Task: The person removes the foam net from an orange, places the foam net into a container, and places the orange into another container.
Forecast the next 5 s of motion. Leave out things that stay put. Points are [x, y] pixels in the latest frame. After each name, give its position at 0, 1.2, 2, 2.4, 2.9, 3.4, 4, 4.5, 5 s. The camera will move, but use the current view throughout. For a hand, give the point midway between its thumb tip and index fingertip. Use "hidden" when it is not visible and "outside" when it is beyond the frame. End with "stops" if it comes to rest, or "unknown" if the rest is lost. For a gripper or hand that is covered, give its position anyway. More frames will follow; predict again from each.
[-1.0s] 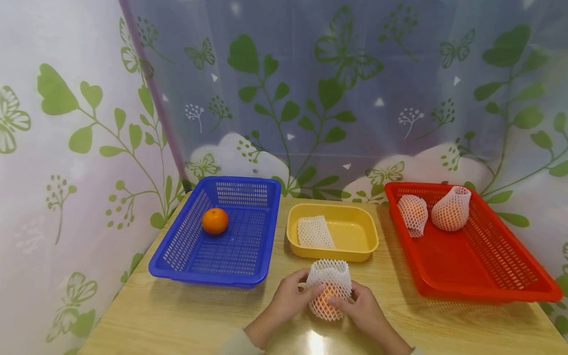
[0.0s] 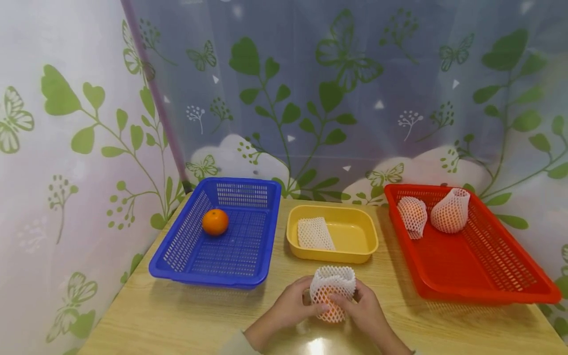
white foam net: [333, 291] [327, 286] [327, 282] [328, 285] [330, 284] [332, 283] [334, 274] [331, 272] [329, 270]
left hand: [328, 287] [321, 282] [321, 286] [318, 285] [320, 284] [324, 288] [318, 284] [316, 282] [323, 283]

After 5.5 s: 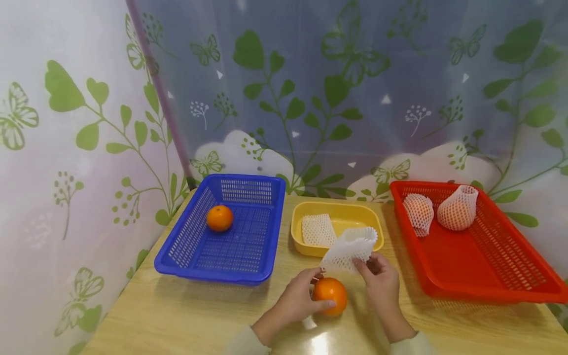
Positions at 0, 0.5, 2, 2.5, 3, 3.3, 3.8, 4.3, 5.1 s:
orange: [329, 297] [330, 298] [328, 299] [328, 299] [327, 299] [327, 299] [326, 300] [325, 301] [301, 273]
white foam net: [350, 249] [354, 226] [343, 224] stops
left hand: [330, 280] [330, 286] [328, 287] [327, 287] [327, 287] [327, 287] [327, 288] [326, 292] [308, 264]
right hand: [353, 253] [359, 230] [350, 221] [349, 226] [336, 224] [336, 230] [338, 230] [340, 228] [314, 229]

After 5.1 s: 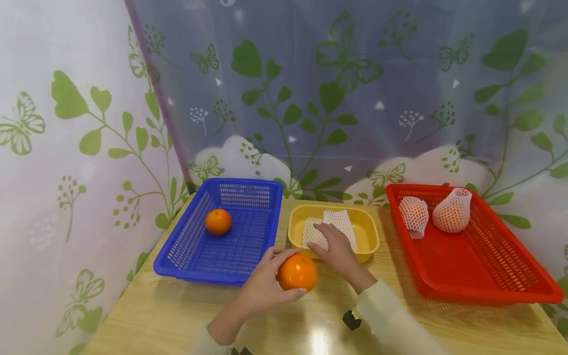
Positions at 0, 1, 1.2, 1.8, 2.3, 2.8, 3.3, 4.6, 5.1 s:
orange: [296, 274] [243, 215] [241, 204] [240, 195] [242, 208] [242, 221] [240, 224] stops
left hand: [303, 266] [252, 210] [249, 199] [247, 190] [251, 202] [249, 214] stops
right hand: [310, 232] [265, 253] stops

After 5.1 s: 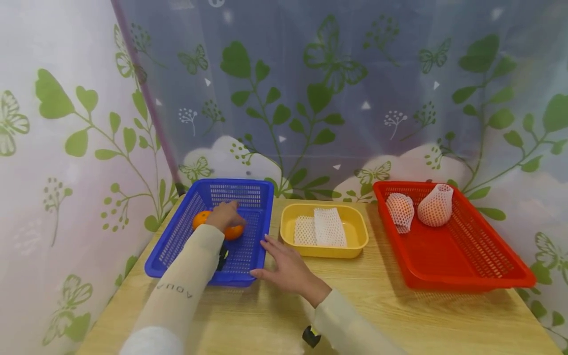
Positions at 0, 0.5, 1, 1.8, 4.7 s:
left hand: [243, 212] [254, 206] [281, 201] [332, 219] [408, 261]
right hand: [258, 252] [278, 252] [322, 246] [389, 226] [399, 209]

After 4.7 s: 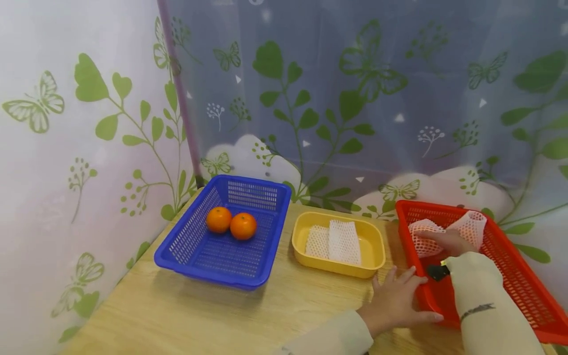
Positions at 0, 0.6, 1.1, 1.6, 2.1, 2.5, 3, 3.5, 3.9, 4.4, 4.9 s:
orange in white foam net: [426, 238] [432, 237] [433, 232] [435, 235] [410, 247] [379, 255] [342, 280] [333, 301] [331, 304] stops
left hand: [429, 292] [429, 290] [427, 288] [411, 275] [382, 228] [368, 236] [340, 268] [328, 288] [325, 290] [324, 293] [327, 295]
right hand: [424, 232] [433, 228] [434, 223] [433, 225] [406, 237] [378, 240] [342, 277] [331, 293] [331, 296] [331, 287] [332, 288]

